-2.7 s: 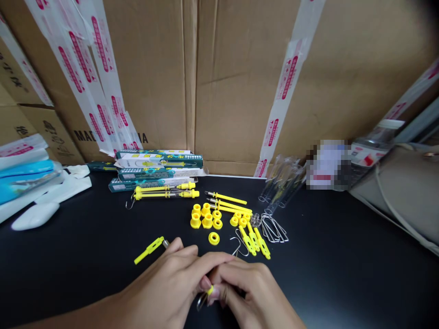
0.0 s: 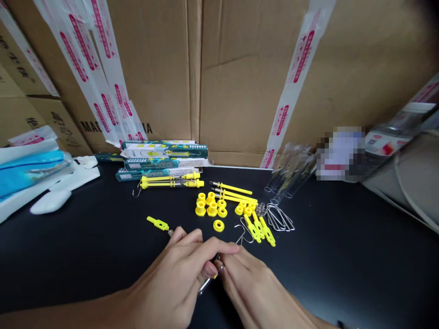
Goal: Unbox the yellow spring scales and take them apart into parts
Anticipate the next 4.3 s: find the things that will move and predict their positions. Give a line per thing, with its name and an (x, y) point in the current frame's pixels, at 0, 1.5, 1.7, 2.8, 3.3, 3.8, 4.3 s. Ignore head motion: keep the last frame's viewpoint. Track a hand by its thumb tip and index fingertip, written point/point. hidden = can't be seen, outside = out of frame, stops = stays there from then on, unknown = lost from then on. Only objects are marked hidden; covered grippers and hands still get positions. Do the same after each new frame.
yellow spring scale body: (180, 240) (180, 259) (181, 258) (179, 249) stops
metal wire hook: (209, 279) (214, 257) (214, 261) (216, 253) (216, 257) stops
left hand: (211, 265)/(238, 253) (206, 278)/(195, 290) (210, 278)/(194, 288) (207, 241)/(207, 256) (202, 240)/(202, 265) (201, 245)/(197, 267) (202, 240)/(200, 264)
right hand: (224, 273)/(214, 284) (222, 267)/(221, 290) (218, 266)/(220, 297) (215, 263)/(209, 225) (226, 235)/(220, 243) (219, 244)/(224, 267) (224, 245)/(226, 273)

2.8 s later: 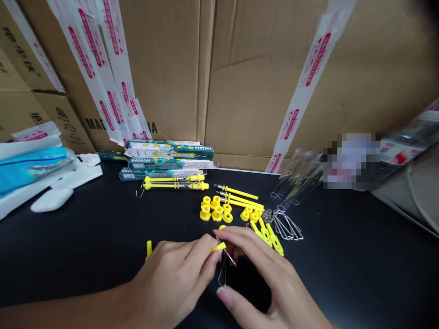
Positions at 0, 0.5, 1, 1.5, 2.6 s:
yellow spring scale body: (185, 256) (185, 254) (186, 256) (186, 256) (170, 241)
metal wire hook: (224, 263) (224, 267) (223, 272) (223, 270) (228, 261)
left hand: (216, 249)/(214, 265) (209, 247)/(208, 273) (206, 252)/(202, 274) (208, 247)/(205, 272) (186, 234)/(187, 245)
right hand: (223, 273)/(217, 233) (235, 244)/(228, 252) (227, 252)/(231, 277) (233, 254)/(234, 284) (254, 258)/(238, 263)

